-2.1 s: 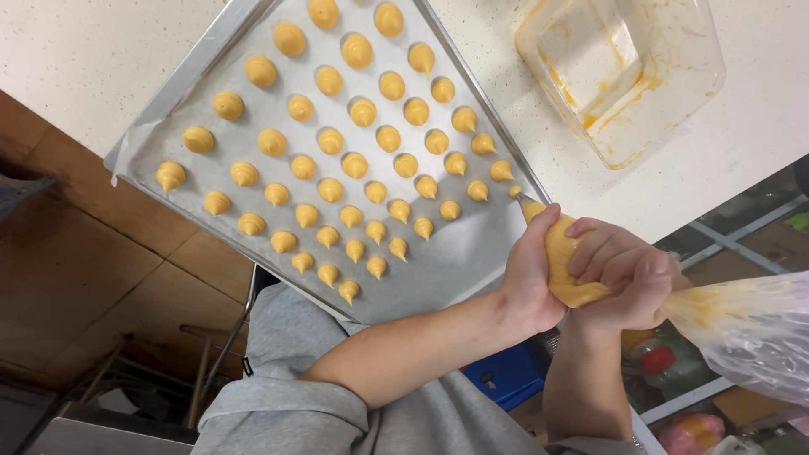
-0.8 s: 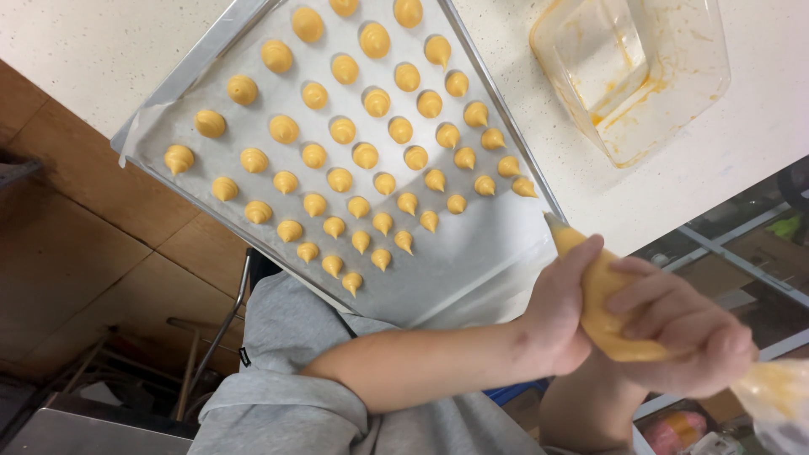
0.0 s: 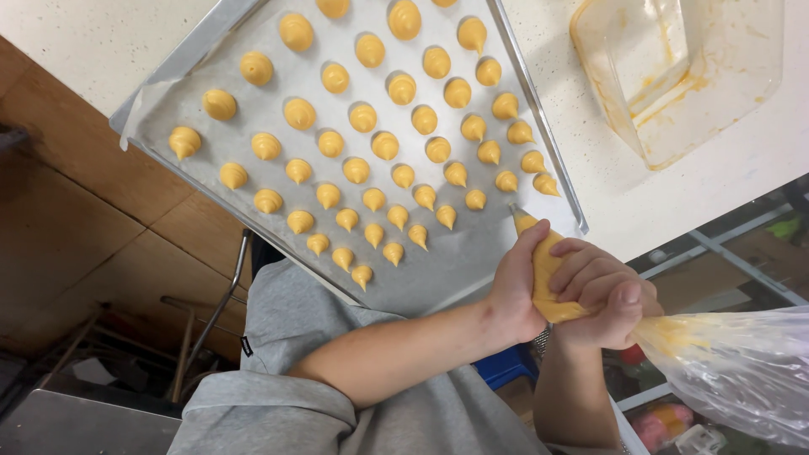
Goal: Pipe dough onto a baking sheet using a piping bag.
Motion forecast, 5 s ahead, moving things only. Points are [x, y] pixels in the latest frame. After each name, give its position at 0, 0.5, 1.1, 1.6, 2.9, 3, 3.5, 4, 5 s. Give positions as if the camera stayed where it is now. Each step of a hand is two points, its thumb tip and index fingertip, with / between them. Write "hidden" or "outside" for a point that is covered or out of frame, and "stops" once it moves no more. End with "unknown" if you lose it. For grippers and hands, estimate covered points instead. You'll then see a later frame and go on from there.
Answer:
piping bag with yellow dough: [546, 278] [550, 281] [553, 281] [560, 285] [563, 262] stops
left hand: [539, 223]/[567, 245] [545, 226]/[570, 250] [546, 224]/[570, 250] [552, 226]/[581, 250] [553, 209]/[573, 228] [552, 208]/[574, 226] [553, 209]/[574, 227] [554, 210]/[576, 231] [555, 214]/[584, 235]
right hand: [635, 288]/[590, 308] [648, 292]/[598, 311] [652, 292]/[602, 312] [663, 299]/[614, 314] [651, 262]/[606, 280] [651, 258]/[607, 278] [652, 253]/[610, 277] [657, 253]/[612, 280] [663, 260]/[620, 290]

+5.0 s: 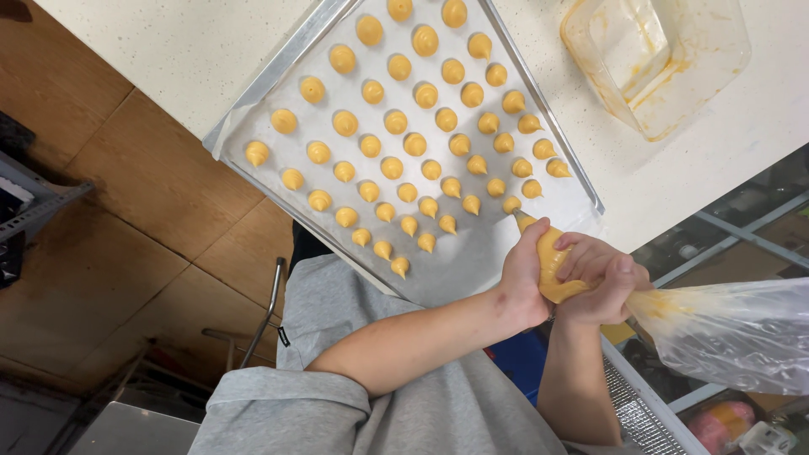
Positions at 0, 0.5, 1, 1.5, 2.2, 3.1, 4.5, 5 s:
piping bag with yellow dough: [549, 268] [552, 291] [531, 276] [531, 272] [531, 276] [533, 279] [523, 283] [524, 284]
left hand: [541, 221]/[568, 240] [547, 240]/[568, 261] [527, 228]/[545, 250] [525, 228]/[547, 245] [525, 229]/[547, 247] [526, 232]/[548, 251] [519, 237]/[538, 257] [520, 237]/[537, 259]
right hand: [627, 260]/[596, 289] [642, 307]/[595, 317] [600, 282]/[565, 300] [596, 271]/[568, 294] [596, 276]/[568, 296] [600, 278]/[571, 299] [589, 286]/[557, 302] [588, 284]/[559, 303]

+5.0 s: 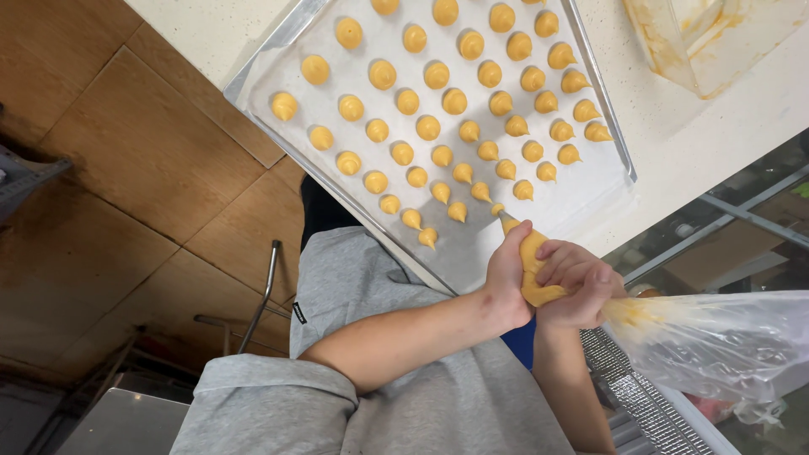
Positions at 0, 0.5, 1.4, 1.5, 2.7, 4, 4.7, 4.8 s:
piping bag with yellow dough: [531, 272] [532, 272] [544, 284] [551, 293] [521, 278] [523, 280] [525, 299] [518, 298]
left hand: [524, 224]/[543, 247] [525, 223]/[541, 247] [531, 233]/[556, 250] [538, 239]/[563, 256] [514, 231]/[530, 256] [515, 232]/[533, 257] [516, 246]/[535, 262] [511, 247]/[527, 265]
right hand: [605, 270]/[570, 291] [607, 270]/[572, 292] [628, 296]/[586, 311] [643, 312]/[594, 321] [589, 272]/[557, 296] [594, 278]/[562, 299] [604, 324]/[568, 324] [587, 315]/[557, 318]

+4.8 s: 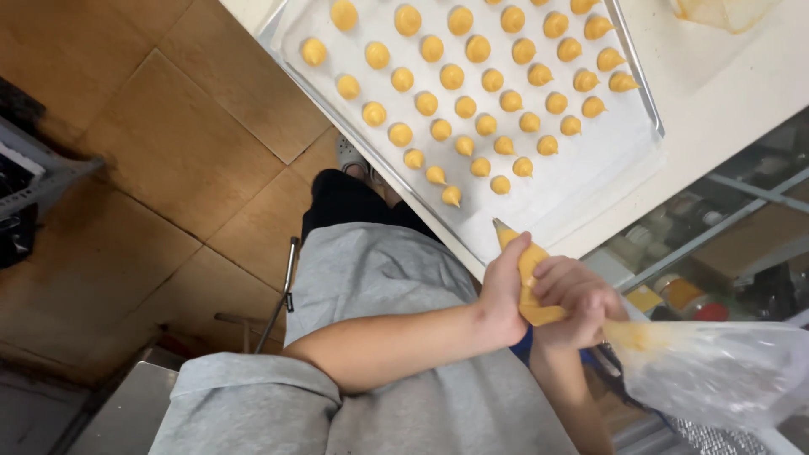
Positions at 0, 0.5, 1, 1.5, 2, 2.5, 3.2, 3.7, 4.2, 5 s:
piping bag with yellow dough: [528, 286] [512, 283] [512, 280] [512, 280] [515, 280] [516, 281] [570, 314] [702, 347] hidden hidden
left hand: [522, 236]/[538, 253] [511, 238]/[519, 266] [511, 234]/[518, 263] [511, 233]/[520, 261] [511, 234]/[521, 263] [513, 233]/[524, 261] [561, 257]/[573, 264] [662, 223]/[671, 238] unknown
right hand: [599, 299]/[568, 304] [580, 287]/[546, 302] [574, 275]/[544, 296] [574, 273]/[551, 298] [577, 275]/[550, 299] [581, 274]/[554, 299] [688, 353]/[620, 353] outside unknown

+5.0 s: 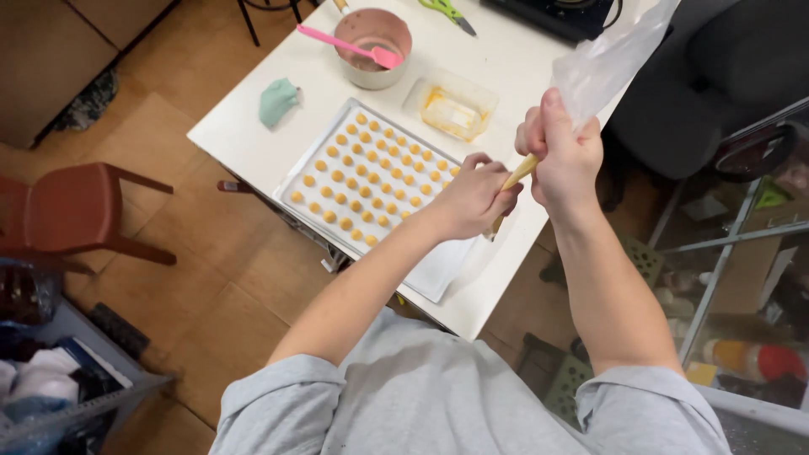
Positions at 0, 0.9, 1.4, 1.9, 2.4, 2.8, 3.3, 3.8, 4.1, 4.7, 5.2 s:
piping bag with yellow dough: [525, 169] [521, 168] [498, 194] [532, 155] [521, 190] [492, 195] stops
left hand: [517, 188]/[512, 202] [526, 180]/[529, 184] [549, 171]/[534, 160] [553, 209]/[534, 179] [506, 192]/[533, 179] [480, 196]/[506, 179] [484, 198]/[503, 179] stops
right hand: [557, 89]/[552, 131] [521, 196]/[515, 140] [485, 193]/[479, 187] [498, 147]/[494, 166] [519, 167]/[521, 185] [478, 177]/[488, 191] [468, 164]/[484, 182] [462, 169]/[483, 184] [464, 170]/[486, 185] [467, 168]/[491, 183] [470, 164]/[491, 180]

